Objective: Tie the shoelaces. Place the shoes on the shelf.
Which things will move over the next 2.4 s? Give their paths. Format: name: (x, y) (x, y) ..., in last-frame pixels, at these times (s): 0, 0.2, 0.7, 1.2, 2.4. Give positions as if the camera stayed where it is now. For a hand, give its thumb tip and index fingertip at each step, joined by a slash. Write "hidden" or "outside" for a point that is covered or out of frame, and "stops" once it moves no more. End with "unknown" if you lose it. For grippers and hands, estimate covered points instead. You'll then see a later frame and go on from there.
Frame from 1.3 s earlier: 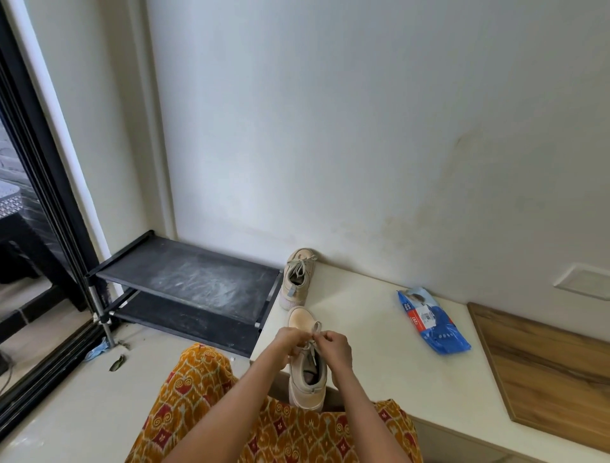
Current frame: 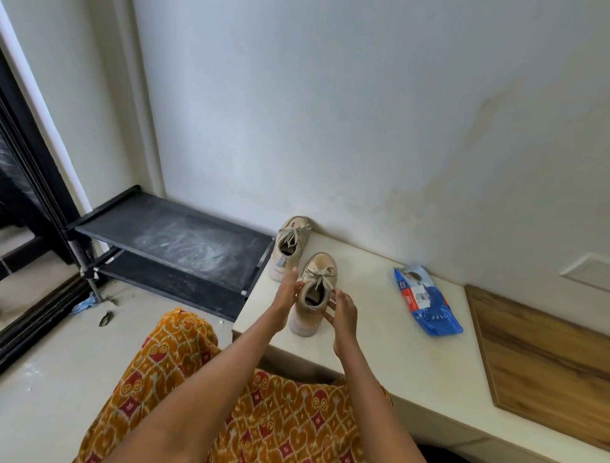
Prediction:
beige lace-up sneaker: (314, 293) (316, 289) (322, 259) (316, 256) (211, 239)
beige lace-up sneaker: (290, 246) (290, 246) (289, 243) (287, 243) (185, 231)
left hand: (297, 268)/(312, 279) (297, 274)/(303, 283) (287, 260)/(284, 250) (273, 255)/(275, 255) (168, 249)/(171, 245)
right hand: (337, 291)/(329, 291) (311, 302)/(321, 302) (308, 276)/(322, 270) (303, 277)/(312, 273) (192, 252)/(200, 250)

